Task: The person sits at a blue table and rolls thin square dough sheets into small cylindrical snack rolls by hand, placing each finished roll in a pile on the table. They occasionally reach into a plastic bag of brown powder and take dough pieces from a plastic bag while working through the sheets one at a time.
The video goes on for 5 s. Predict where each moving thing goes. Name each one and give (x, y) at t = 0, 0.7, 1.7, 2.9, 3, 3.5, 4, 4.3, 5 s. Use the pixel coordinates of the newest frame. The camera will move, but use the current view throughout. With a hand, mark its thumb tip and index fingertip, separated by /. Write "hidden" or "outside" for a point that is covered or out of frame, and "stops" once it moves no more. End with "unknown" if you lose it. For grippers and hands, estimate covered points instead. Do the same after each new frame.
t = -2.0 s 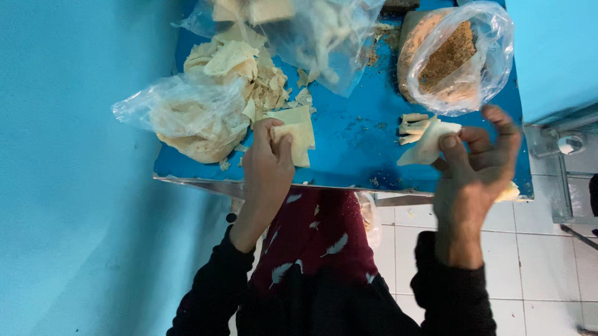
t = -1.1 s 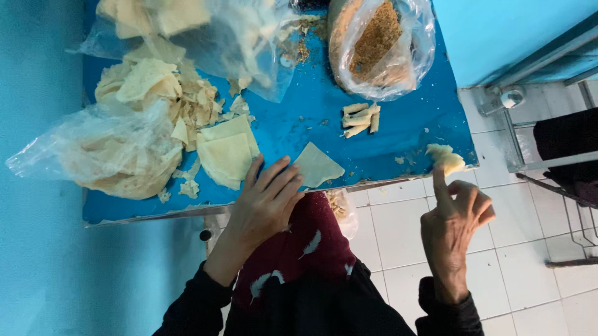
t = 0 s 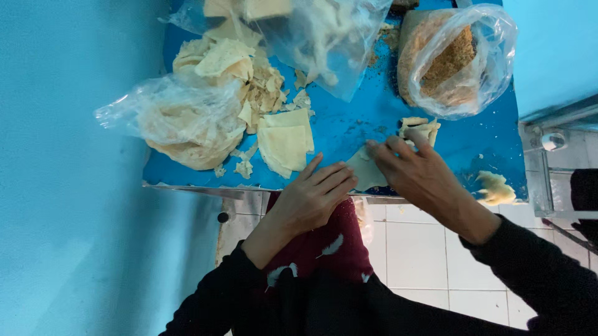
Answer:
left hand: (344, 197)/(353, 181) (341, 197)/(349, 180) (341, 177)/(329, 167) (348, 185)/(356, 170) (349, 188)/(357, 173) (349, 186)/(355, 177) (352, 186)/(355, 176) (348, 178)/(354, 173) (355, 178)/(354, 172)
right hand: (389, 169)/(379, 151) (413, 61)/(415, 47) (391, 140)/(405, 110) (390, 182)/(394, 147) (386, 184)/(387, 146) (388, 176)/(392, 130) (389, 174)/(386, 130) (380, 175)/(381, 127) (374, 176)/(378, 135)

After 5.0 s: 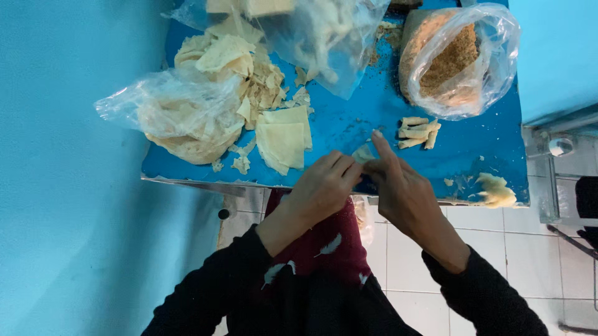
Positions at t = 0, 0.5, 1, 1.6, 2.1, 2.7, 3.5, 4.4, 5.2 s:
thin dough wrapper: (363, 157) (364, 159) (363, 159) (362, 153) (355, 144) hidden hidden hidden hidden
small stack of dough sheets: (281, 145) (281, 145) (281, 145) (281, 145) (281, 145) (288, 142) (290, 139) (388, 193) (354, 162)
left hand: (354, 178)/(353, 172) (359, 160)/(352, 152) (346, 169)/(349, 164) (363, 175)/(357, 135) (352, 156)/(340, 115) (272, 148)/(281, 123) (280, 141)/(280, 117) (283, 138)/(281, 118) (300, 156)/(300, 137)
right hand: (373, 176)/(377, 134) (374, 162)/(380, 110) (378, 169)/(377, 128) (385, 179)/(374, 143) (367, 154)/(368, 114) (374, 150)/(391, 126) (299, 148)/(292, 85) (394, 184)/(361, 151) (366, 165)/(372, 112)

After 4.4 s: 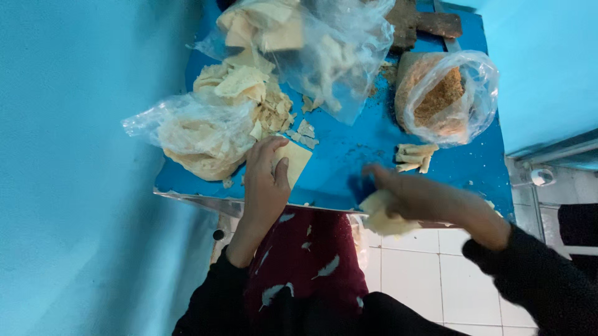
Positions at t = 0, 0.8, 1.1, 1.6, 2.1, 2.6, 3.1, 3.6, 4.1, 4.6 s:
thin dough wrapper: hidden hidden hidden hidden hidden (355, 184) (393, 173) (366, 187) (377, 196) (365, 193)
small stack of dough sheets: (385, 214) (355, 183) (333, 180) (335, 184) (365, 175) (340, 185) (294, 170) stops
pale square dough piece: hidden hidden hidden (321, 158) (264, 140) stops
left hand: (286, 159)/(285, 141) (303, 176)/(303, 158) (313, 172)/(328, 170) (310, 167)/(314, 160) (316, 171)/(316, 155) (338, 180)/(345, 184) (293, 162)/(284, 140) (351, 185)/(351, 184) (372, 191)/(368, 165) (343, 214)/(347, 200)
right hand: (390, 206)/(358, 174) (364, 187)/(370, 138) (356, 182)/(380, 141) (356, 181)/(362, 155) (389, 168)/(391, 142) (364, 186)/(380, 165) (401, 186)/(419, 163) (366, 207)/(382, 178) (386, 193)/(395, 167) (424, 226)/(418, 201)

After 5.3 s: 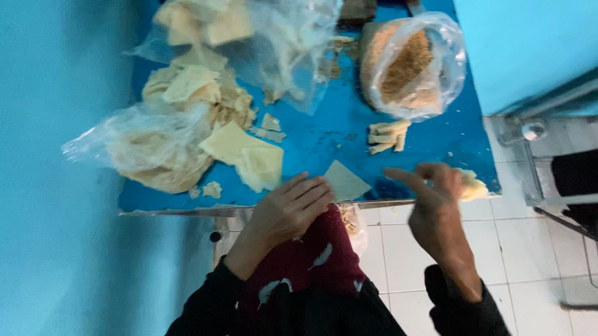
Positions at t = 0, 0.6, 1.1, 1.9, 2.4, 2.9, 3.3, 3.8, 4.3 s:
thin dough wrapper: (344, 182) (344, 182) (344, 182) (344, 182) (332, 187) (347, 182) (347, 181) (349, 179) (343, 172)
left hand: (325, 207)/(331, 194) (330, 205)/(337, 193) (328, 206)/(332, 194) (323, 189)/(321, 183) (327, 189)/(315, 182) (327, 185)/(319, 184) (329, 188)/(329, 180) (339, 209)/(344, 181) (334, 193)/(340, 180)
right hand: (424, 195)/(390, 174) (380, 184)/(347, 168) (405, 63)/(403, 48) (391, 62)/(399, 40) (340, 189)/(343, 162) (386, 193)/(384, 168) (375, 188)/(373, 159) (369, 194)/(370, 164) (357, 198)/(352, 161)

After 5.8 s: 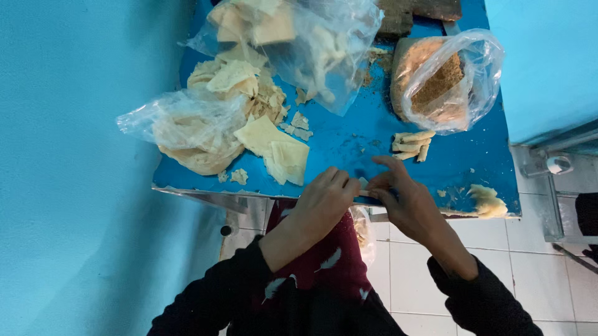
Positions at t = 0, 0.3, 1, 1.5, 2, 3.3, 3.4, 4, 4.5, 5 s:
thin dough wrapper: (363, 189) (362, 187) (378, 158) hidden hidden hidden hidden hidden hidden hidden
thin dough wrapper: hidden hidden hidden hidden hidden (329, 161) (332, 157) (365, 179) (359, 186) (359, 186)
small stack of dough sheets: (287, 161) (287, 161) (293, 160) (289, 158) (303, 151) (319, 166) (321, 166) (280, 145) (279, 153) (279, 153)
left hand: (353, 192)/(352, 187) (352, 209)/(349, 186) (290, 153)/(286, 144) (271, 143)/(277, 131) (305, 157)/(296, 147) (314, 166)/(323, 160) (316, 164)/(324, 164) (305, 168)/(310, 155) (335, 208)/(335, 196) (327, 209)/(341, 198)
right hand: (376, 192)/(378, 158) (379, 202)/(376, 180) (391, 164)/(403, 128) (330, 177)/(334, 141) (319, 147)/(333, 110) (339, 159)/(353, 134) (332, 170)/(353, 138) (366, 199)/(375, 158) (498, 258)/(479, 217) (456, 222)/(439, 206)

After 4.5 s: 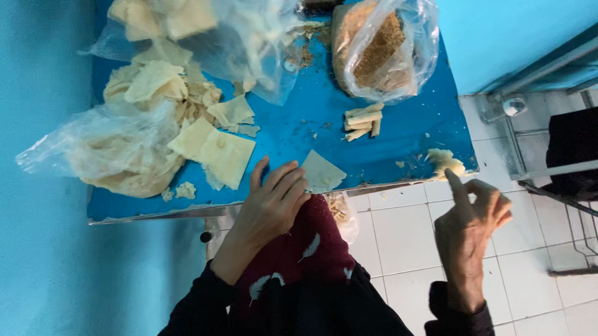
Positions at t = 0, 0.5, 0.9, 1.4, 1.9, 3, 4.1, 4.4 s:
left hand: (307, 196)/(305, 184) (300, 199)/(311, 184) (308, 198)/(317, 183) (307, 198)/(318, 182) (308, 196)/(316, 182) (308, 176)/(300, 171) (315, 176)/(309, 173) (317, 191)/(325, 176)
right hand: (469, 209)/(446, 174) (426, 185)/(407, 173) (347, 177)/(321, 154) (346, 163)/(319, 151) (365, 178)/(328, 175) (371, 41)/(377, 13) (358, 170)/(341, 156) (356, 177)/(348, 149)

